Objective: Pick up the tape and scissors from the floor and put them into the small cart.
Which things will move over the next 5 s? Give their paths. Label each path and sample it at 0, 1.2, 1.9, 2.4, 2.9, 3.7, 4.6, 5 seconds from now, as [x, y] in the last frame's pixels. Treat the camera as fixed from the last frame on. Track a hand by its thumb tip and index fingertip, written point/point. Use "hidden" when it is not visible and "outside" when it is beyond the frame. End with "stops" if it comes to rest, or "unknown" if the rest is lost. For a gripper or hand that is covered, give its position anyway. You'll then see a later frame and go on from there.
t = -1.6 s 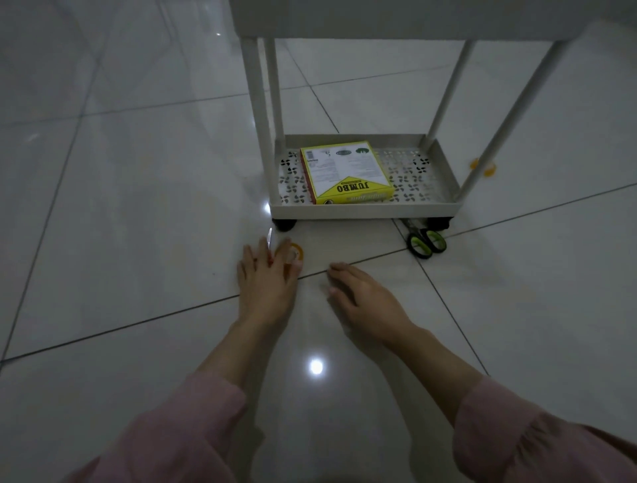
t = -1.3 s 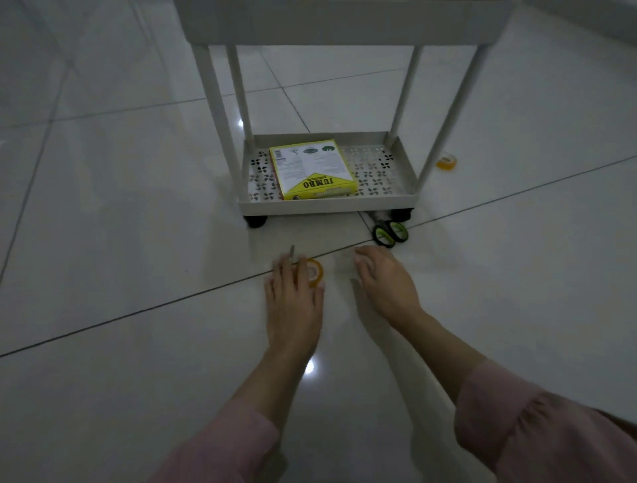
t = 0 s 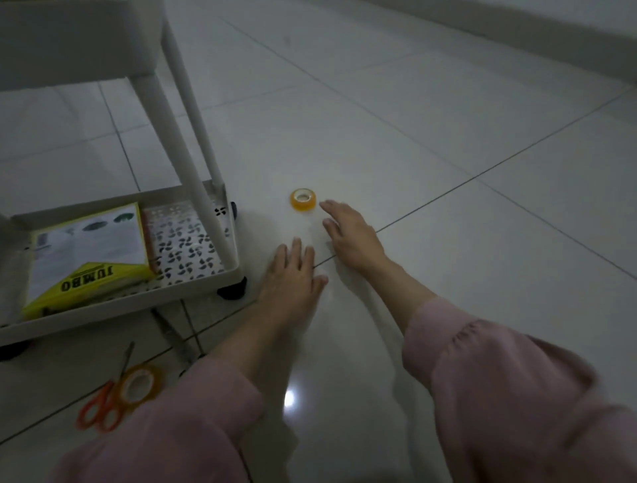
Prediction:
small orange scissors: [108, 396] [108, 396] [108, 396] [108, 396] [108, 396] [111, 388] outside hidden
black and green scissors: [179, 344] [162, 410] [77, 461] [77, 461] [77, 461] [166, 386] [71, 456] hidden
small yellow tape roll: [139, 385] hidden [142, 355] outside outside hidden hidden hidden
small yellow tape roll: [303, 199] [272, 339] [176, 345] outside outside hidden hidden hidden
left hand: [323, 272]/[308, 243] [164, 388]/[167, 392] [111, 392]/[117, 371] outside outside [100, 391]/[91, 380] outside unknown
right hand: [326, 217]/[322, 199] [263, 365]/[267, 342] [155, 346]/[155, 354] outside outside [197, 370]/[209, 353] [73, 460]/[104, 409] unknown

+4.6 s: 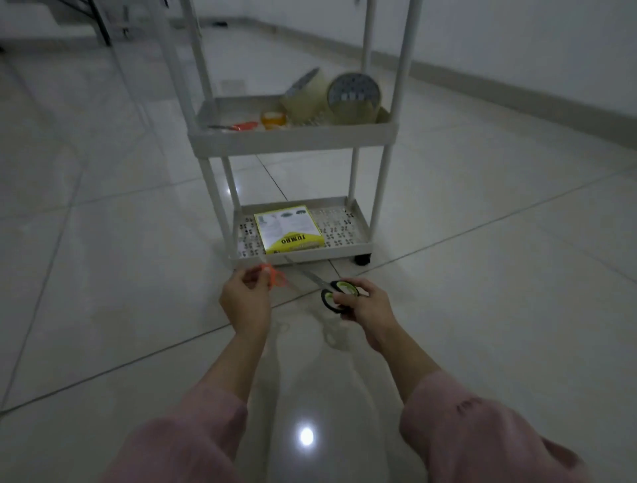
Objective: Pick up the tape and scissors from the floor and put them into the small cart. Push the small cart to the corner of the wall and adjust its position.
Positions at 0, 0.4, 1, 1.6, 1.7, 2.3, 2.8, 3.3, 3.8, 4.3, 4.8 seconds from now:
white tiered rolling cart: [297, 124] [297, 124] [297, 124] [297, 124] [297, 124] [297, 124] outside outside outside outside outside
small orange scissors: [272, 275] [245, 147] [248, 112] [233, 120] [227, 120] stops
black and green scissors: [335, 292] [319, 161] [309, 94] [274, 119] [273, 113] [297, 118] stops
left hand: [266, 268]/[264, 267] [228, 119]/[231, 121] [247, 101]/[249, 106] [243, 123]/[247, 129] [244, 123]/[245, 134] outside/[165, 4] outside outside outside outside outside
right hand: [331, 297]/[338, 282] [316, 169]/[325, 146] [300, 88]/[315, 74] [283, 94]/[303, 90] [278, 96]/[291, 97] outside/[336, 7] outside outside outside outside outside

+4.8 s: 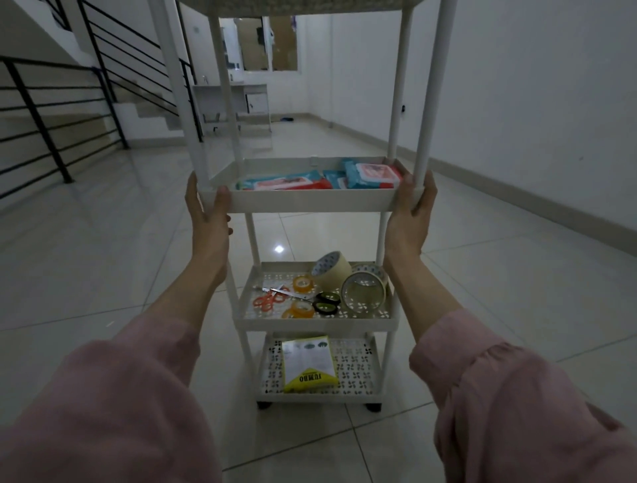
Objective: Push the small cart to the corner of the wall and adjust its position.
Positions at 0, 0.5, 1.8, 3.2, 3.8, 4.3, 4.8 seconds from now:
white tiered rolling cart: [311, 214] [311, 213] [292, 23] [249, 24] outside [268, 6] outside
left hand: [220, 186]/[196, 176] [195, 175]/[206, 179] outside outside outside outside outside
right hand: [411, 177]/[419, 170] [415, 177]/[417, 173] outside outside outside outside outside

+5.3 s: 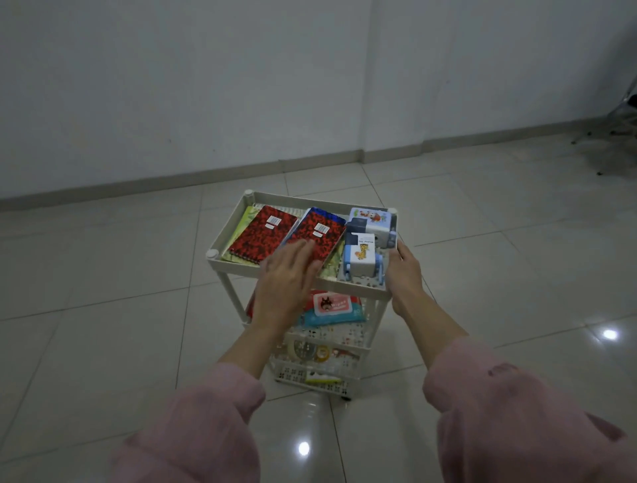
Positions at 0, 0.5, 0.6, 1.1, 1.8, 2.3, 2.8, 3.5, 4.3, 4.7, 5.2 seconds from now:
white tiered rolling cart: [311, 289] [303, 285] [302, 284] [305, 242] [320, 182] [323, 178] [352, 177] [379, 150] [371, 117] [372, 106] [372, 97]
left hand: [319, 258]/[310, 244] [238, 217]/[225, 238] [235, 216]/[227, 240] [234, 187]/[231, 211] [258, 142]/[255, 166] [259, 143]/[260, 167] [286, 147]/[288, 166] [322, 120]/[322, 136] [319, 96]/[320, 112] [323, 88]/[325, 102] [330, 74]/[333, 86]
right hand: [394, 248]/[381, 237] [372, 234]/[390, 234] [370, 234]/[394, 232] [359, 192]/[383, 191] [361, 139]/[379, 140] [363, 136]/[377, 138] [380, 135]/[405, 124] [407, 112]/[425, 103] [392, 83]/[403, 77] [392, 75]/[409, 73] [412, 71]/[410, 82]

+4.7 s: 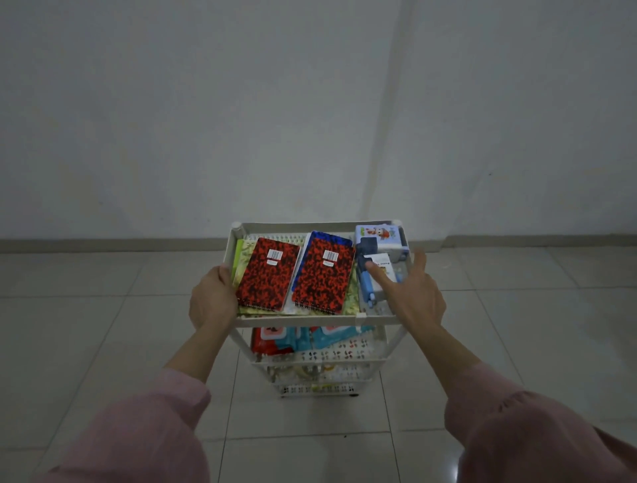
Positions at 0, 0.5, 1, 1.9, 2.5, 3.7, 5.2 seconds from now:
white tiered rolling cart: [318, 317] [340, 264] [317, 226] [329, 170] [339, 145] [353, 139] [347, 174]
left hand: [219, 264]/[227, 283] [266, 208]/[271, 228] [249, 180]/[251, 197] [276, 131]/[277, 146] [294, 113]/[294, 126] [312, 104]/[309, 119] [316, 179]/[301, 172]
right hand: [373, 259]/[414, 246] [427, 224]/[421, 236] [390, 188]/[385, 198] [386, 142]/[383, 150] [390, 123]/[386, 129] [399, 112]/[397, 120] [375, 193]/[386, 189]

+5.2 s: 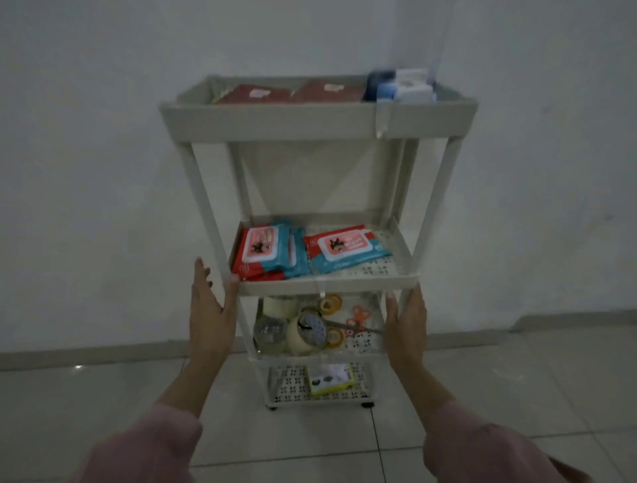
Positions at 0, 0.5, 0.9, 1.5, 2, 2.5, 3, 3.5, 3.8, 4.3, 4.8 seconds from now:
white tiered rolling cart: [318, 249] [320, 252] [320, 253] [321, 269] [322, 298] [321, 302] [322, 312] [321, 290] [329, 309] [329, 309] [318, 326]
left hand: [232, 274]/[200, 255] [253, 329]/[242, 323] [259, 333]/[250, 323] [276, 369]/[243, 352] [267, 380]/[263, 384] [271, 384]/[270, 386] [281, 380]/[250, 363] [255, 353]/[259, 360] [259, 369]/[244, 352] [213, 450]/[198, 437] [221, 442]/[201, 427]
right hand: [391, 292]/[413, 277] [391, 340]/[390, 342] [389, 340]/[392, 341] [369, 366]/[386, 352] [377, 387]/[376, 387] [377, 385]/[376, 388] [374, 368]/[392, 353] [390, 340]/[390, 331] [371, 366]/[390, 359] [251, 451]/[254, 426] [266, 417]/[269, 402]

